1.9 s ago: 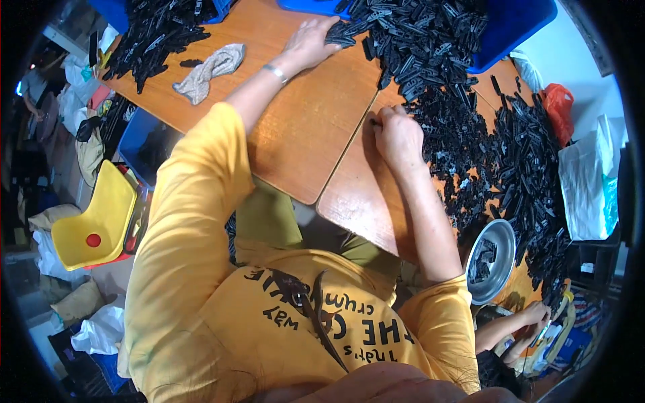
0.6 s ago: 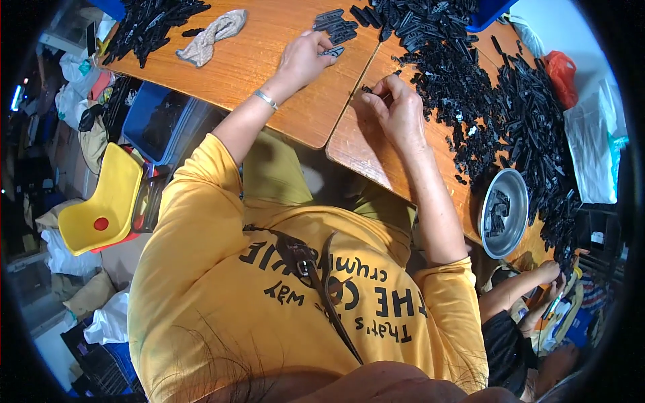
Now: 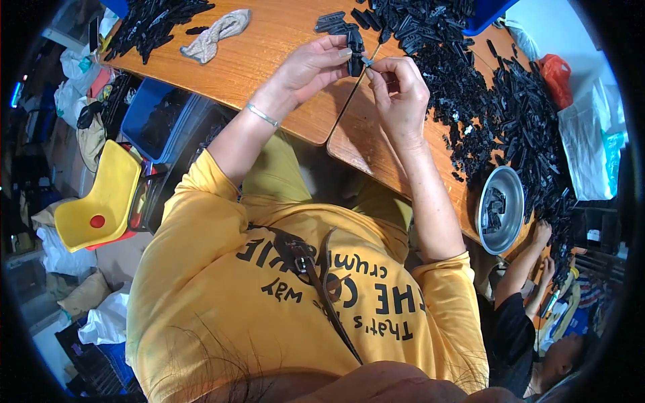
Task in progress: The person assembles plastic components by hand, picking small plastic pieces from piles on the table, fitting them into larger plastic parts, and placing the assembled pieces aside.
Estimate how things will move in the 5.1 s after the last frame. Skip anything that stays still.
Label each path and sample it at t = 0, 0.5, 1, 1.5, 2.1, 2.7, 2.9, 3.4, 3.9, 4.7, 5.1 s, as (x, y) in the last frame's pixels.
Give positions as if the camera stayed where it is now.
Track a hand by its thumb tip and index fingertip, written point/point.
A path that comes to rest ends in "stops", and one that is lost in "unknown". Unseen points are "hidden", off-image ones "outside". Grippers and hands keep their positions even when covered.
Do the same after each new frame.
long black plastic shell: (355, 52) (360, 58) (356, 70) (334, 90) hidden hidden hidden hidden hidden hidden hidden
long black plastic shell: (344, 37) (344, 37) (344, 37) (344, 37) (344, 37) (365, 49) (368, 50) (371, 55) (365, 61) hidden hidden
small black plastic insert: hidden hidden hidden hidden (382, 96) (376, 64) (379, 60) (382, 60) hidden hidden hidden
left hand: (346, 50)/(358, 42) (352, 50)/(366, 45) (362, 51)/(370, 60) (333, 97)/(343, 76) (312, 61)/(310, 50) (358, 58)/(357, 49) (363, 58)/(364, 46) (370, 64)/(375, 51) (368, 75)/(373, 61) (278, 80)/(279, 71) (346, 31)/(341, 26)
right hand: (370, 71)/(378, 69) (372, 73)/(379, 71) (375, 77)/(376, 73) (332, 102)/(348, 95) (387, 95)/(386, 90) (372, 74)/(387, 75) (377, 66)/(391, 66) (384, 67)/(393, 66) (380, 77)/(383, 70) (400, 81)/(395, 73) (395, 87)/(399, 81)

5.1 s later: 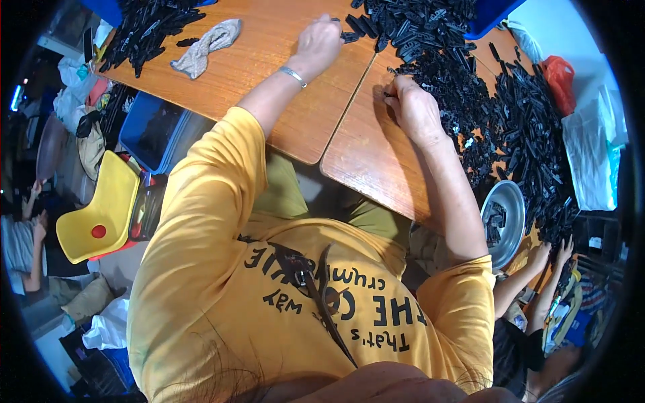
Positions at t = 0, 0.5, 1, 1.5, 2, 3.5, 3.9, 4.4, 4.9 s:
long black plastic shell: (348, 37) (346, 56) (356, 73) (358, 92) (321, 112) hidden hidden hidden hidden
small black plastic insert: (387, 95) (368, 87) (366, 76) hidden hidden hidden hidden hidden hidden
long black plastic shell: hidden hidden (334, 47) (334, 47) (334, 47) (355, 65) (354, 71) (352, 77) (346, 87)
small black plastic insert: hidden hidden hidden hidden hidden (364, 73) (362, 80) (358, 88) hidden
left hand: (342, 40)/(338, 35) (338, 57)/(339, 48) (360, 81)/(365, 67) (359, 97)/(365, 86) (317, 120)/(327, 102) (349, 66)/(360, 59) (351, 75)/(359, 62) (350, 82)/(354, 68) (353, 97)/(356, 85)
right hand: (393, 100)/(398, 94) (368, 93)/(382, 93) (372, 82)/(379, 79) (366, 99)/(374, 91) (322, 123)/(336, 113) (365, 74)/(373, 71) (362, 79)/(373, 80) (360, 88)/(369, 85) (344, 107)/(361, 100)

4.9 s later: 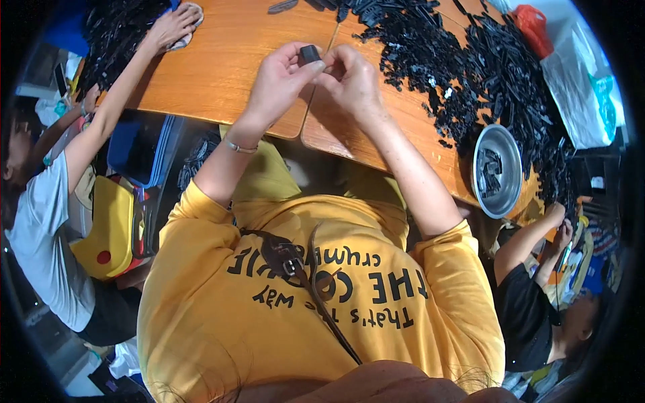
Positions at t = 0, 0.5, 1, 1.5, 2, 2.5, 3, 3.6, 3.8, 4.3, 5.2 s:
long black plastic shell: (310, 55) (209, 127) hidden hidden hidden hidden hidden hidden hidden hidden hidden
long black plastic shell: (282, 6) (282, 6) (279, 6) (298, 15) (329, 30) (330, 36) (318, 47) hidden hidden hidden hidden
small black plastic insert: hidden hidden (361, 67) (350, 41) (340, 37) (341, 32) hidden hidden hidden hidden hidden
long black plastic shell: hidden hidden hidden hidden (313, 1) (313, 1) (313, 1) (313, 1) (313, 1) (317, 12) (326, 35)
small black plastic insert: hidden hidden hidden hidden hidden hidden hidden hidden (364, 63) (356, 68) (339, 42)
left hand: (319, 64)/(320, 52) (210, 137)/(213, 125) (273, 17)/(271, 8) (293, 15)/(294, 17) (317, 29)/(333, 31) (330, 39)/(341, 25) (326, 56)/(329, 43) (214, 89)/(214, 79) (291, 18)/(295, 8) (319, 14)/(312, 13) (313, 26)/(330, 29)
right hand: (313, 76)/(328, 66) (370, 84)/(378, 78) (369, 71)/(371, 63) (353, 49)/(361, 44) (344, 45)/(350, 43) (343, 40)/(351, 39) (317, 69)/(332, 64) (369, 65)/(378, 59) (371, 68)/(373, 62) (364, 73)/(366, 70) (346, 51)/(352, 48)

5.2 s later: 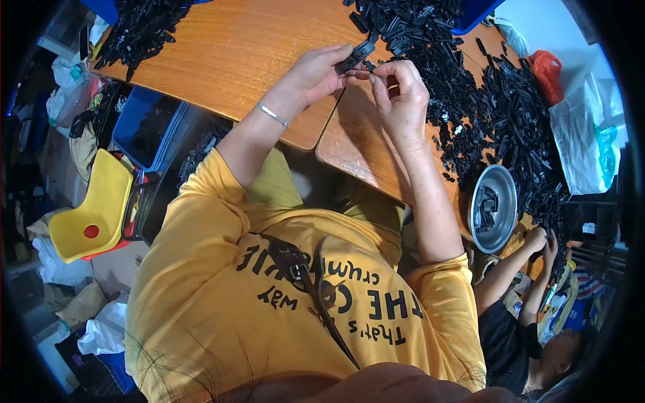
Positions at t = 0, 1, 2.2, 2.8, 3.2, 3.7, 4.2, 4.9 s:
long black plastic shell: hidden hidden hidden hidden (338, 64) (346, 63) (353, 60) (360, 67)
small black plastic insert: hidden hidden hidden hidden (383, 74) (370, 82) (368, 68) (370, 68)
left hand: (346, 46)/(361, 52) (364, 77)/(371, 63) (340, 49)/(342, 34) (391, 48)/(388, 38) (338, 54)/(344, 43) (340, 67)/(338, 58) (353, 67)/(351, 54) (345, 61)/(360, 57)
right hand: (374, 77)/(380, 75) (377, 79)/(379, 75) (397, 72)/(397, 67) (384, 82)/(385, 76) (393, 85)/(393, 80) (372, 89)/(374, 80) (372, 72)/(376, 67) (369, 75)/(377, 72)

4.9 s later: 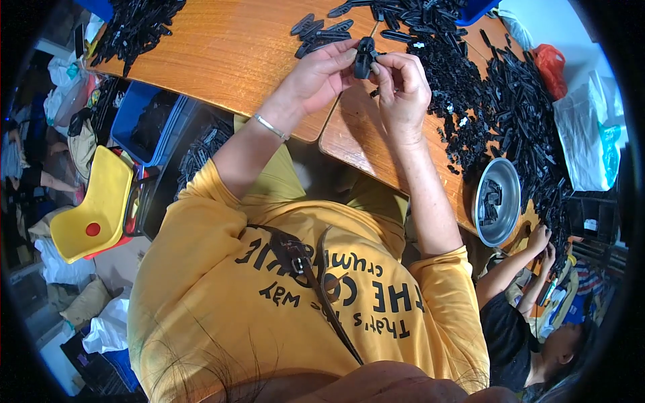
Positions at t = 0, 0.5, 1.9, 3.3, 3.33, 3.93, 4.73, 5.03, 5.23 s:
long black plastic shell: (309, 47) (309, 47) hidden (344, 61) (343, 61) (336, 85) hidden hidden hidden
long black plastic shell: hidden hidden hidden hidden hidden (307, 48) (303, 43) (312, 50) (321, 54)
small black plastic insert: hidden hidden hidden hidden hidden hidden (378, 100) (360, 90) (347, 69)
left hand: (348, 51)/(363, 47) (352, 62)/(355, 48) (325, 47)/(322, 41) (345, 69)/(350, 57) (345, 69)/(350, 57) (336, 92)/(338, 83) (309, 50)/(300, 40) (306, 54)/(301, 45) (320, 62)/(316, 51)
right hand: (373, 66)/(382, 62) (372, 68)/(379, 66) (368, 72)/(367, 66) (362, 71)/(367, 66) (362, 72)/(366, 67) (337, 97)/(348, 85) (384, 103)/(381, 96) (364, 97)/(364, 88) (351, 78)/(357, 74)

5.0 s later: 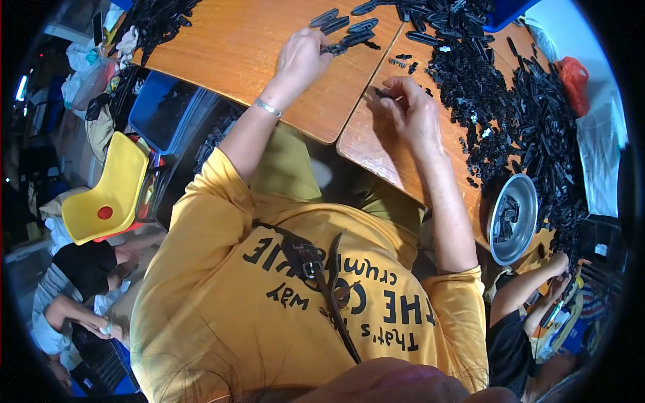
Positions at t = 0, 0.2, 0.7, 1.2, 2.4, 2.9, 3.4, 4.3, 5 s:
long black plastic shell: (334, 48) (342, 53) (370, 62) (372, 75) (361, 81) (261, 114) hidden hidden hidden
small black plastic insert: (382, 93) (369, 71) (389, 62) (388, 66) hidden hidden hidden hidden hidden
long black plastic shell: (358, 38) (358, 38) (358, 38) (358, 38) (358, 38) (358, 38) (361, 36) (382, 52) (374, 68)
left hand: (328, 52)/(323, 42) (342, 62)/(338, 49) (373, 65)/(379, 52) (371, 77)/(378, 60) (363, 89)/(366, 70) (267, 113)/(273, 96) (358, 42)/(355, 30) (373, 51)/(380, 37) (372, 50)/(387, 54)
right hand: (387, 101)/(387, 91) (373, 80)/(379, 77) (390, 75)/(398, 73) (389, 76)/(398, 74) (370, 96)/(379, 87) (340, 102)/(348, 95) (397, 67)/(399, 65) (396, 68)/(403, 63) (398, 75)/(395, 69)

